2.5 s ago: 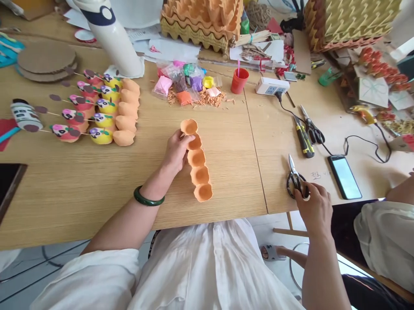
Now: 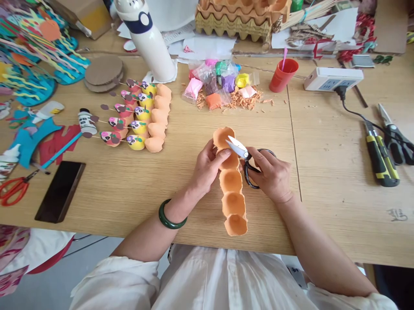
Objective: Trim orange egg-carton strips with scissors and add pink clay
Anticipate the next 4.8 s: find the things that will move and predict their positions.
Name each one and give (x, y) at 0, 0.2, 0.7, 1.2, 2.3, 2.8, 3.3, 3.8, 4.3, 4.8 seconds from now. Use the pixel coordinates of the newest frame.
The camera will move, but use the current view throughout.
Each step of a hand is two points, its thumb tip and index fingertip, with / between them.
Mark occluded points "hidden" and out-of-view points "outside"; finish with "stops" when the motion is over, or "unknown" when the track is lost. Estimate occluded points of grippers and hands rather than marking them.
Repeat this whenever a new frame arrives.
orange five-cup egg-carton strip: (231, 182) (229, 179) (224, 172) (226, 174) (218, 174) (218, 179) (224, 188) (223, 190) (225, 192) (222, 197)
black loop-handled scissors: (250, 159) (258, 154) (264, 120) (343, 188) (367, 221) (364, 217) (286, 179) (249, 167) stops
left hand: (233, 148)/(228, 142) (231, 147)/(226, 142) (224, 143)/(220, 139) (226, 146)/(221, 140) (217, 143)/(211, 141) (224, 147)/(218, 144) (240, 164)/(233, 148) (241, 167)/(234, 156) (236, 169)/(236, 160) (237, 173)/(241, 166)
right hand: (249, 159)/(245, 148) (251, 155)/(250, 145) (252, 91)/(252, 118) (323, 182)/(330, 179) (366, 231)/(363, 229) (351, 216)/(386, 207) (270, 187)/(281, 162) (246, 170)/(243, 155) (245, 173)/(245, 155) (249, 171)/(245, 156)

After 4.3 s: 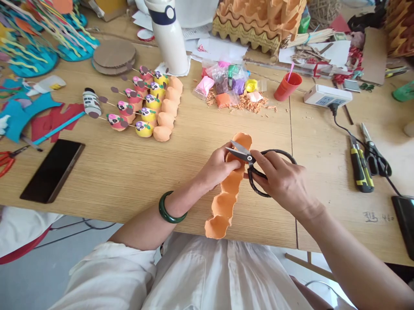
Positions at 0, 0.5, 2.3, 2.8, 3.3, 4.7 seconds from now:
orange five-cup egg-carton strip: (230, 184) (228, 188) (223, 183) (222, 180) (222, 181) (236, 162)
black loop-handled scissors: (257, 164) (256, 163) (333, 171) (351, 212) (350, 208) (343, 209)
left hand: (243, 163)/(244, 155) (243, 168)/(248, 161) (242, 160)/(243, 152) (241, 159)/(241, 152) (241, 159)/(241, 153) (244, 148)/(247, 145)
right hand: (251, 167)/(251, 152) (255, 166)/(252, 153) (354, 151)/(327, 165) (339, 210)/(349, 207) (350, 214)/(350, 202) (227, 158)/(234, 156)

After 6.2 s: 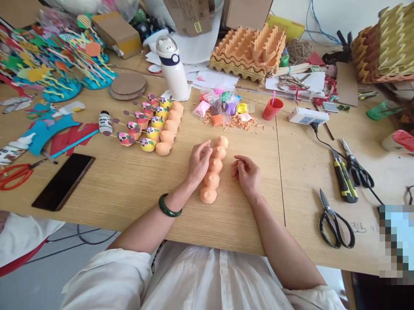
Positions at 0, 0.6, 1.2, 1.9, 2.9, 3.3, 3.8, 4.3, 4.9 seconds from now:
orange five-cup egg-carton strip: (215, 168) (216, 166) (221, 172) (221, 172) (221, 172) (221, 172) (219, 181) stops
bag of pale pink clay: (202, 108) (202, 108) (202, 108) (202, 108) (202, 108) (202, 108) (202, 108) (205, 106) (206, 102)
left hand: (210, 144)/(212, 141) (222, 193)/(213, 167) (206, 140)/(207, 129) (215, 102)/(215, 95) (214, 96)/(219, 83) (218, 119)/(219, 112) (231, 154)/(237, 141) (205, 111)/(207, 99) (206, 107)/(211, 94)
right hand: (236, 158)/(234, 158) (236, 159)/(234, 157) (249, 154)/(246, 152) (248, 156)/(244, 155) stops

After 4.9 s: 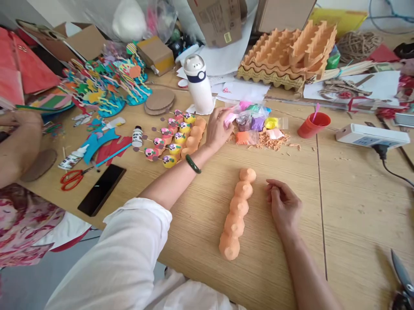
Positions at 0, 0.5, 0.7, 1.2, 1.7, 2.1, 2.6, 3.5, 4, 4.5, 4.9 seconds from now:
bag of pale pink clay: (230, 118) (223, 122) (236, 130) (243, 138) (230, 136) stops
bag of bright pink clay: (245, 105) (245, 105) (245, 105) (245, 105) (245, 105) (246, 103) (248, 102) (233, 142) (231, 207) (234, 205) (240, 203)
left hand: (228, 125)/(235, 111) (226, 114)/(229, 115) (239, 124)/(239, 124) (247, 133)/(246, 133) (234, 119)/(236, 109) (247, 104)/(243, 98) (247, 109)/(243, 99) (247, 131)/(244, 135) (244, 197)/(244, 195) (247, 192)/(243, 188) (252, 207)/(250, 189)
right hand: (272, 187)/(267, 182) (272, 188)/(266, 182) (272, 187)/(266, 183) (272, 188)/(266, 183) (272, 187)/(266, 183) (273, 186)/(267, 184) (272, 187)/(265, 184) (265, 193)/(256, 188) (257, 194)/(249, 186) (264, 194)/(256, 189) (259, 203)/(256, 208)

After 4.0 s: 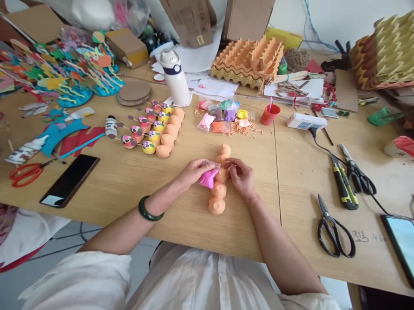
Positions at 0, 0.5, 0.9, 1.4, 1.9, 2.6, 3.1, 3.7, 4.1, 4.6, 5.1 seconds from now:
bag of bright pink clay: (209, 177) (210, 172) (215, 169) (213, 173) (214, 179) (217, 163) (215, 163) (213, 160) (217, 165) (212, 165) (219, 168)
left hand: (218, 167)/(219, 168) (220, 159)/(217, 159) (224, 170)/(223, 159) (222, 170)/(217, 176) (219, 168)/(213, 179) (215, 168)/(210, 173) (220, 172)/(217, 179) (217, 170)/(215, 178) (221, 174)/(216, 184) (220, 173)/(215, 184) (230, 182)/(221, 146)
right hand: (229, 166)/(224, 162) (234, 162)/(228, 161) (228, 164)/(228, 172) (222, 170)/(222, 173) (222, 173)/(223, 182) (219, 174)/(219, 176) (222, 173)/(225, 179) (220, 172)/(218, 175) (226, 170)/(228, 176) (224, 169)/(222, 171) (229, 164)/(229, 173)

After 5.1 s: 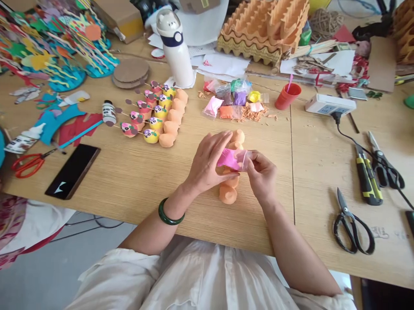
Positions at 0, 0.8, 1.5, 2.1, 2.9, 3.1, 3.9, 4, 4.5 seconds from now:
bag of bright pink clay: (231, 159) (228, 159) (224, 163) (228, 172) (220, 161) (219, 161) (223, 166) (223, 163) (217, 155)
small piece of bright pink clay: hidden hidden hidden hidden hidden hidden (237, 163) (240, 161) (248, 155)
left hand: (243, 175)/(234, 134) (233, 165)/(237, 141) (218, 146)/(223, 161) (228, 154)/(233, 167) (215, 143)/(218, 157) (218, 144)/(220, 159) (225, 149)/(224, 164) (223, 146)/(224, 159) (214, 140)/(215, 152)
right hand: (242, 155)/(242, 166) (236, 164)/(225, 152) (223, 174)/(219, 152) (217, 181)/(216, 169) (235, 165)/(225, 163) (233, 168)/(225, 160) (233, 170)/(232, 168) (233, 167)/(233, 166) (259, 148)/(247, 155)

